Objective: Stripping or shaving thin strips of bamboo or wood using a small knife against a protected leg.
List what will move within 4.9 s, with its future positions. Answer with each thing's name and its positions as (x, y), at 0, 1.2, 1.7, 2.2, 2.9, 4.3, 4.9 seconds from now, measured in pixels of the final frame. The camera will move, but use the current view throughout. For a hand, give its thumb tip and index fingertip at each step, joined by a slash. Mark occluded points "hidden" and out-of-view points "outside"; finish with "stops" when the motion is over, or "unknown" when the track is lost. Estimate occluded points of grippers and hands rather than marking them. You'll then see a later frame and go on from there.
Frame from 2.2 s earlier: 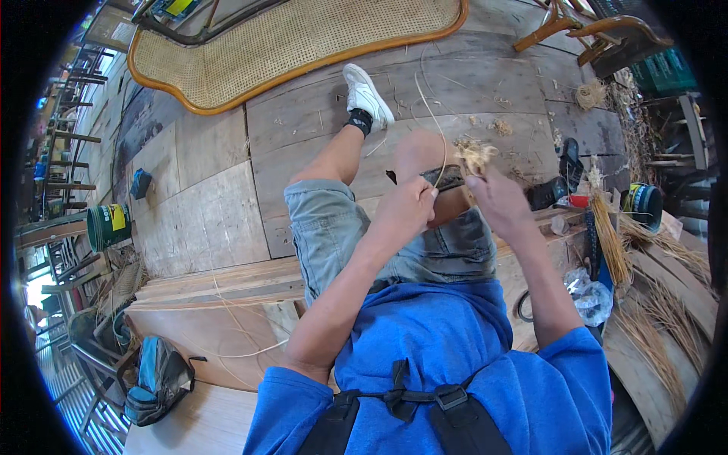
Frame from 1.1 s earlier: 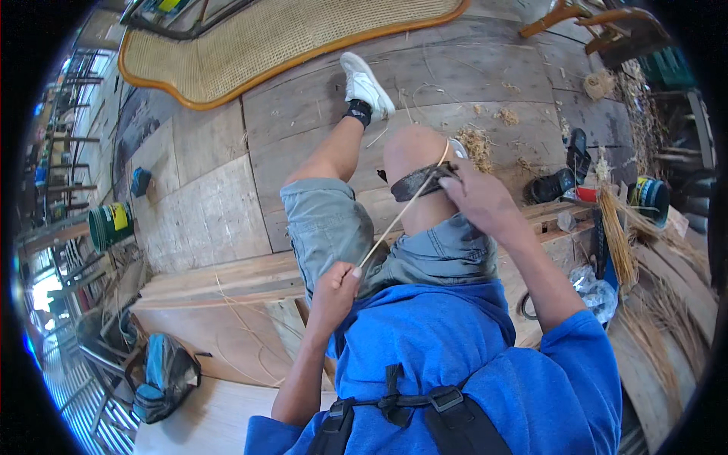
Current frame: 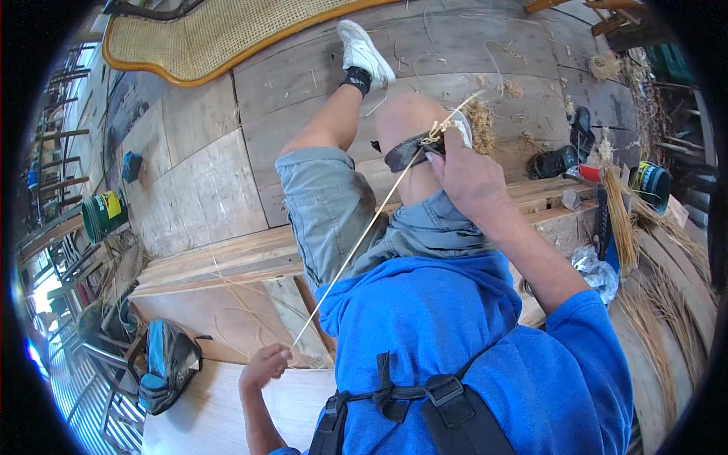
small dark-handled knife: (432, 149) (436, 148) (447, 151) (441, 149) (455, 146) (482, 132) (455, 143)
thin pale rattan strip: (375, 218) (396, 184) (433, 156) (393, 209) (418, 181) (440, 158) (402, 212)
left hand: (283, 351)/(288, 355) (286, 299)/(277, 299) (422, 176)/(408, 191) (319, 327)/(309, 336) (388, 228)/(375, 237) (411, 199)/(407, 201) (314, 337)/(318, 343)
right hand: (437, 156)/(452, 133) (441, 157)/(459, 148) (450, 162)/(468, 151) (444, 159)/(462, 146) (456, 153)/(471, 143) (487, 138)/(493, 132) (459, 152)/(473, 131)

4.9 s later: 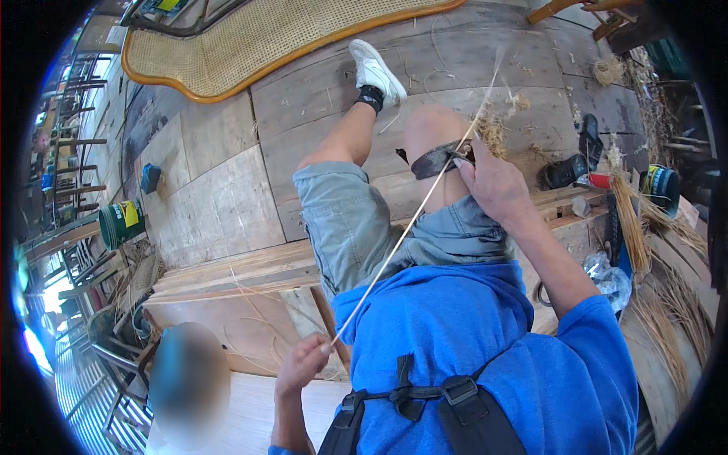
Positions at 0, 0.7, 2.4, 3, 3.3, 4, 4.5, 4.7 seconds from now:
small dark-handled knife: (460, 156) (458, 161) (480, 228) (574, 62) (593, 64) (547, 135) (543, 246) (514, 258)
thin pale rattan strip: (412, 223) (432, 190) hidden (354, 113) (180, 375) (268, 198) (236, 163) (313, 56)
left hand: (327, 346)/(332, 352) (409, 227)/(407, 223) (385, 241)/(394, 225) (175, 328)/(179, 327) (130, 340)/(128, 336) (211, 333)/(222, 333) (129, 249)/(140, 242) (174, 132)/(183, 122)
right hand: (463, 164)/(476, 144) (459, 171)/(475, 154) (464, 194)/(456, 166) (587, 45)/(589, 37) (594, 52)/(591, 48) (529, 102)/(532, 113) (536, 214)/(534, 228) (519, 247)/(518, 254)

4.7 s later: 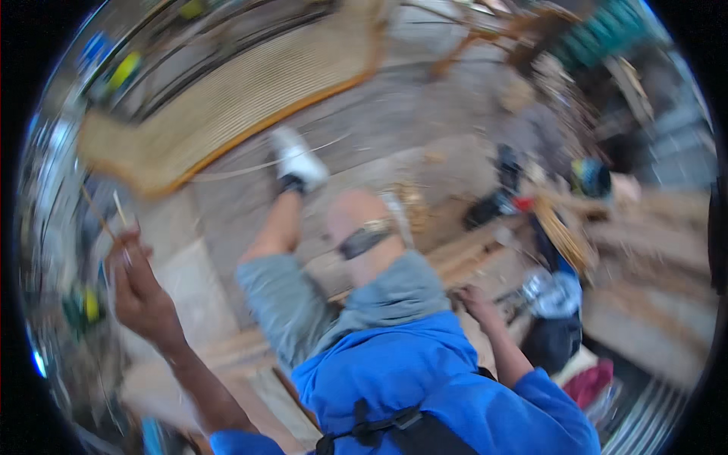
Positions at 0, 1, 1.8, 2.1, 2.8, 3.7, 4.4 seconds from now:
thin pale rattan strip: (233, 173) (316, 257) (348, 284) (332, 263) (276, 276) (283, 346) (298, 353)
bunch of thin rattan strips: (242, 411) (242, 411) (242, 411) (242, 411) (242, 411) (242, 411) (273, 419)
left hand: (135, 248)/(140, 237) (299, 294)/(318, 294) (335, 351)/(335, 346) (303, 362)/(304, 357) (231, 398)/(228, 396) (275, 413)/(269, 419) (283, 394)/(279, 399)
right hand: (456, 290)/(458, 295) outside (392, 151)/(378, 151) (460, 109)/(452, 107) (438, 51)/(433, 45) (264, 330)/(263, 329) (267, 337)/(269, 338)

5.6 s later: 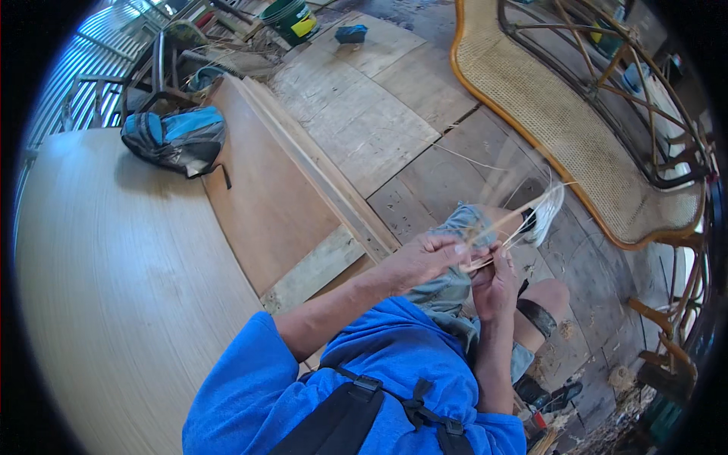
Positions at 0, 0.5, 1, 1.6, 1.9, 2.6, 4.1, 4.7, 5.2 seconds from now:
bunch of thin rattan strips: (489, 239) (510, 312) (401, 213) (347, 170) (360, 186) hidden hidden hidden hidden
long pale rattan strip: hidden hidden hidden hidden hidden hidden (532, 448) (527, 431) (531, 324)
left hand: (463, 241)/(468, 257) (443, 318)/(436, 313) (391, 136)/(394, 139) (401, 207)/(399, 215) (403, 219)/(396, 221) (449, 193)/(451, 201) unknown
right hand: (504, 249)/(495, 245) (608, 297)/(610, 291) (532, 110)/(532, 94) (559, 288)/(560, 287) (539, 307)/(540, 305) (496, 332)/(497, 326) (552, 441)/(549, 443) (500, 372)/(499, 367) (543, 420)/(541, 420)

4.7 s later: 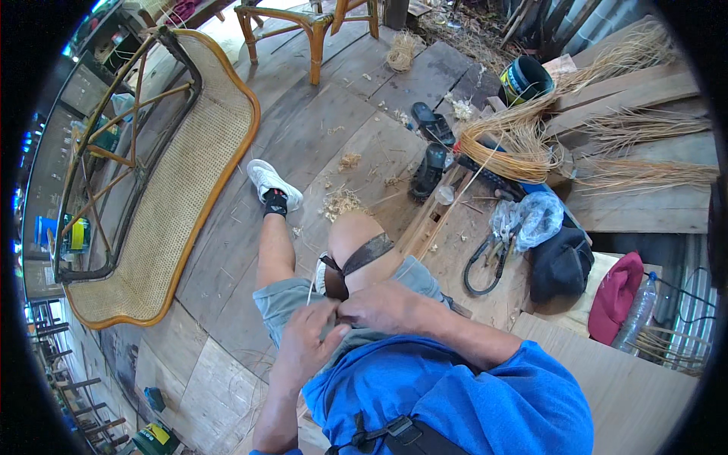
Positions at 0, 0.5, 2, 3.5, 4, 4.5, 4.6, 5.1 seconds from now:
small dark-handled knife: (458, 307) (458, 307) (458, 307) (445, 297) (412, 325) (342, 341) (354, 324) (382, 276)
long pale rattan strip: (438, 225) (307, 279) (318, 300) (321, 273) (334, 281) (327, 320) (326, 332) (331, 331)
left hand: (344, 327)/(336, 315) (195, 359)/(193, 364) (284, 329)/(285, 332) (311, 305)/(314, 309) (326, 312)/(333, 316) (323, 345)/(328, 345) (322, 359)/(326, 358) (303, 405)/(309, 406)
right hand: (353, 318)/(351, 314) (419, 207)/(423, 205) (384, 247)/(387, 245) (440, 300)/(439, 287) (393, 301)/(383, 300) (328, 323)/(329, 322) (337, 303)/(338, 305) (368, 232)/(370, 235)

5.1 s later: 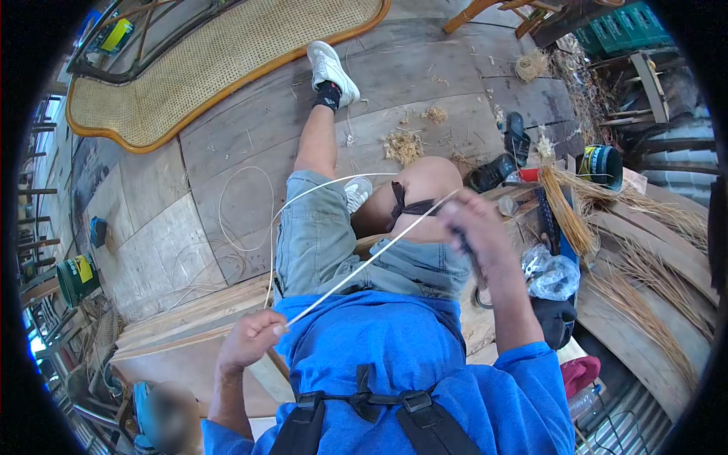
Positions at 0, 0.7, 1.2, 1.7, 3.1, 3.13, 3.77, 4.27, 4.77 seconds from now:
small dark-handled knife: (465, 246) (404, 275) (393, 275) (457, 246) (447, 212) (445, 214) (424, 251) (338, 261) (476, 171)
long pale rattan strip: (364, 265) (359, 269) (369, 252) (351, 243) (438, 208) (437, 210) (284, 208) (284, 256) (390, 195)
left hand: (276, 326)/(280, 329) (323, 277)/(322, 267) (359, 264)/(357, 266) (333, 280)/(337, 288) (424, 220)/(415, 239) (424, 220)/(416, 239) (386, 242)/(395, 221) (434, 279)/(418, 267) (208, 263)/(211, 264)
right hand: (464, 195)/(459, 198) (382, 243)/(377, 243) (371, 256)/(372, 255) (428, 215)/(425, 210) (448, 218)/(455, 206) (444, 218)/(453, 205) (411, 227)/(401, 229) (335, 261)/(337, 267) (496, 141)/(491, 143)

